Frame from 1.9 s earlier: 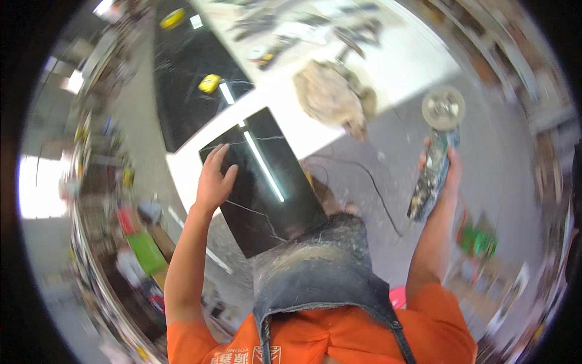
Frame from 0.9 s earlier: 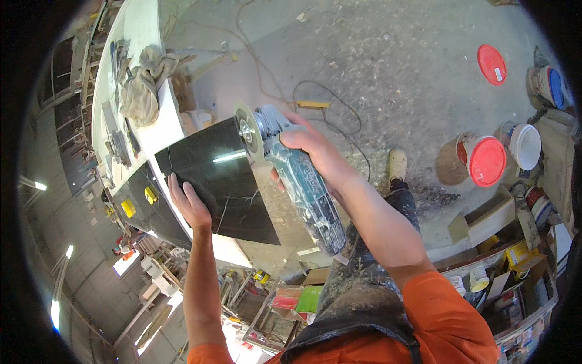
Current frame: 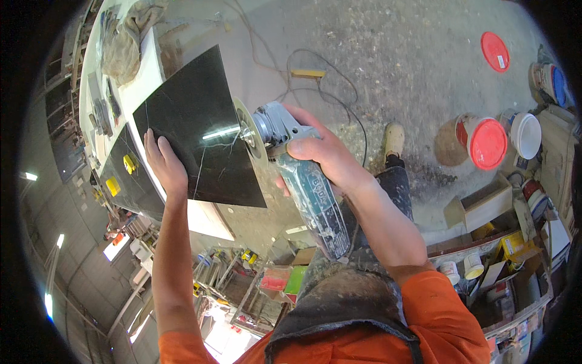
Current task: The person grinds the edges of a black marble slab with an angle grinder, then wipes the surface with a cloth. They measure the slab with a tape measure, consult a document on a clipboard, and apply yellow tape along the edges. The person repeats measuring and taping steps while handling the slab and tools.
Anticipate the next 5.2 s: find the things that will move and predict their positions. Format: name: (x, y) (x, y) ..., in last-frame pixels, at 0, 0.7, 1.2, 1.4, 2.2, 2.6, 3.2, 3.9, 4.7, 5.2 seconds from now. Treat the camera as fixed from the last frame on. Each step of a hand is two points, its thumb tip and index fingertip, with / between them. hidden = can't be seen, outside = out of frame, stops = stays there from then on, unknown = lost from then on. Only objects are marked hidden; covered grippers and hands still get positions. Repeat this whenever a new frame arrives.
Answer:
teal angle grinder: (298, 177) (315, 237) (305, 238) (302, 236) (265, 149) (258, 116) (258, 122) (249, 106) (281, 197) (270, 167)
small black marble slab: (198, 138) (192, 130) (187, 129) (182, 131) (183, 143) (179, 145) (171, 148) (167, 149) (165, 145) (162, 143)
left hand: (160, 139)/(150, 130) (158, 134)/(149, 126) (154, 133)/(145, 125) (152, 134)/(144, 125) (155, 145)/(146, 134) (154, 148)/(146, 137) (151, 151)/(144, 139) (150, 151)/(143, 138) (147, 145)/(142, 134) (147, 145)/(142, 133)
right hand: (292, 148)/(277, 111) (310, 223)/(295, 180) (293, 215)/(288, 188) (284, 217)/(279, 185) (250, 119)/(250, 93) (244, 85)/(241, 62) (246, 104)/(243, 76) (242, 89)/(236, 66) (276, 212)/(268, 165) (266, 179)/(259, 134)

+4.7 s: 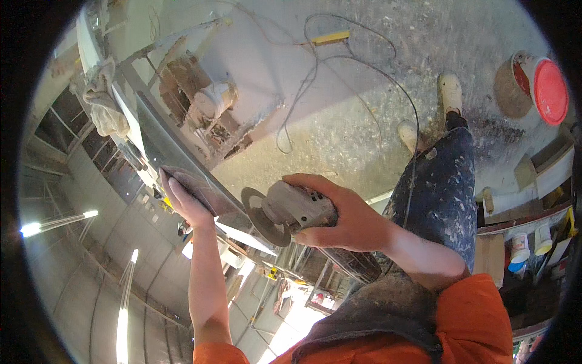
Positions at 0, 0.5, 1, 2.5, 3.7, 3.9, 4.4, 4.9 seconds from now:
teal angle grinder: (307, 218) (280, 193) (225, 132) (310, 226) (237, 146) (213, 121) (236, 142) (304, 216)
small black marble slab: (186, 175) (183, 173) (191, 190) (185, 177) (191, 184) (188, 181) (190, 183) (189, 175)
right hand: (302, 240)/(287, 180) (273, 214)/(261, 151) (211, 150)/(208, 95) (311, 250)/(293, 190) (223, 161)/(221, 108) (185, 126)/(193, 80) (225, 160)/(218, 108) (306, 239)/(290, 181)

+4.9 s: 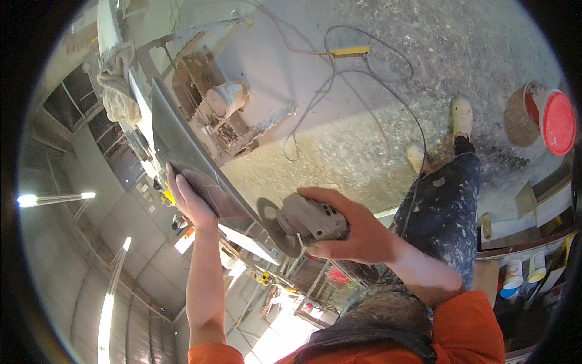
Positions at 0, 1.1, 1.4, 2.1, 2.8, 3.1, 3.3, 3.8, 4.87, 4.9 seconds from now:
teal angle grinder: (314, 229) (413, 22) (382, 170) (374, 193) (337, 110) (310, 48) (288, 20) outside (328, 86) (321, 70)
small black marble slab: (195, 173) (237, 153) (229, 146) (227, 134) (233, 144) (233, 150) (237, 148) stops
left hand: (175, 177)/(171, 163) (197, 162)/(180, 156) (190, 160)/(178, 154) (184, 157)/(174, 151) (190, 164)/(178, 157) (191, 167)/(180, 159) (195, 167)/(179, 159) stops
right hand: (314, 252)/(302, 193) (463, 101)/outside (435, 198)/(347, 142) (424, 210)/(340, 171) (398, 148)/(297, 77) (379, 92)/(281, 19) (348, 58)/outside (330, 0)/outside (383, 136)/(307, 58) (370, 117)/(301, 37)

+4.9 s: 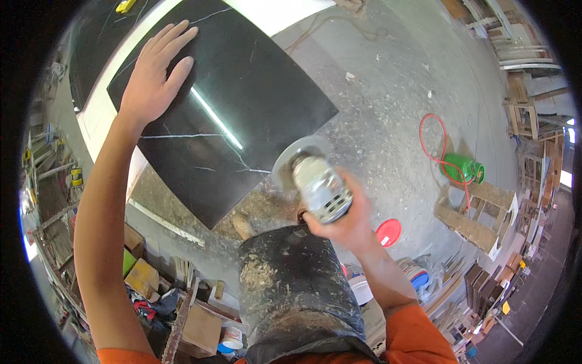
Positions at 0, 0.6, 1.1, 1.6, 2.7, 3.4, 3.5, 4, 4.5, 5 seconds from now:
teal angle grinder: (316, 185) (328, 200) (289, 182) (228, 231) (289, 193) (247, 234) (239, 244) (208, 275) (198, 258) (237, 205)
small black marble slab: (220, 111) (207, 108) (187, 109) (195, 80) (177, 80) (181, 74) (182, 75) (190, 73) (193, 68) (183, 75)
left hand: (184, 58)/(192, 28) (181, 60)/(190, 29) (175, 61)/(184, 32) (183, 48)/(193, 22) (171, 50)/(182, 24) (175, 45)/(186, 19) (177, 44)/(188, 17) (184, 40)/(193, 14) (185, 38)/(194, 13) (176, 45)/(186, 18)
right hand: (306, 216)/(331, 171) (341, 191)/(345, 167) (308, 176)/(302, 156) (227, 235)/(241, 207) (332, 169)/(289, 155) (276, 218)/(230, 210) (262, 231)/(226, 223) (222, 264)/(192, 255) (215, 235)/(188, 234) (270, 180)/(233, 174)

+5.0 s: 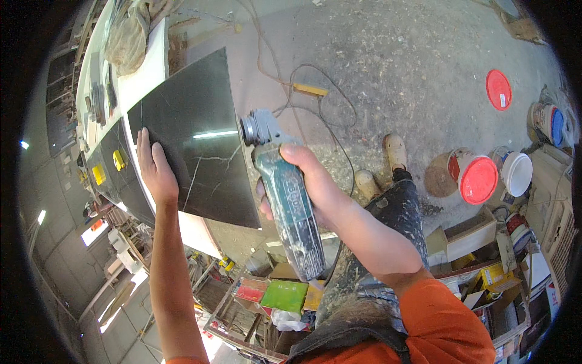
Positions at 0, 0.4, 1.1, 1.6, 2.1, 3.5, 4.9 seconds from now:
teal angle grinder: (282, 189) (274, 146) (293, 224) (381, 213) outside outside outside
small black marble slab: (191, 146) (193, 151) (188, 147) (218, 133) (228, 140) (229, 140) (221, 147)
left hand: (154, 146)/(144, 129) (154, 148)/(144, 132) (153, 145)/(143, 130) (174, 137)/(159, 124) (183, 142)/(166, 129) (296, 225)/(301, 217) (194, 224)/(206, 219)
right hand: (285, 144)/(260, 169) (274, 88)/(251, 112) (287, 202)/(274, 194) (382, 171)/(364, 178) outside outside (167, 94)/(163, 85)

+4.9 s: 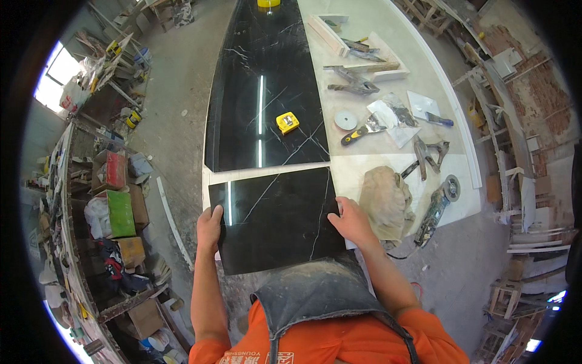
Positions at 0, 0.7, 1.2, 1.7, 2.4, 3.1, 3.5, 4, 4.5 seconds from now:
left hand: (219, 206)/(222, 214) (225, 202)/(216, 194) (225, 199)/(216, 190) stops
right hand: (332, 215)/(339, 200) (334, 184)/(341, 167) (338, 185)/(343, 167) (335, 185)/(341, 169) (332, 185)/(337, 168) (336, 184)/(340, 167) (336, 184)/(341, 167) stops

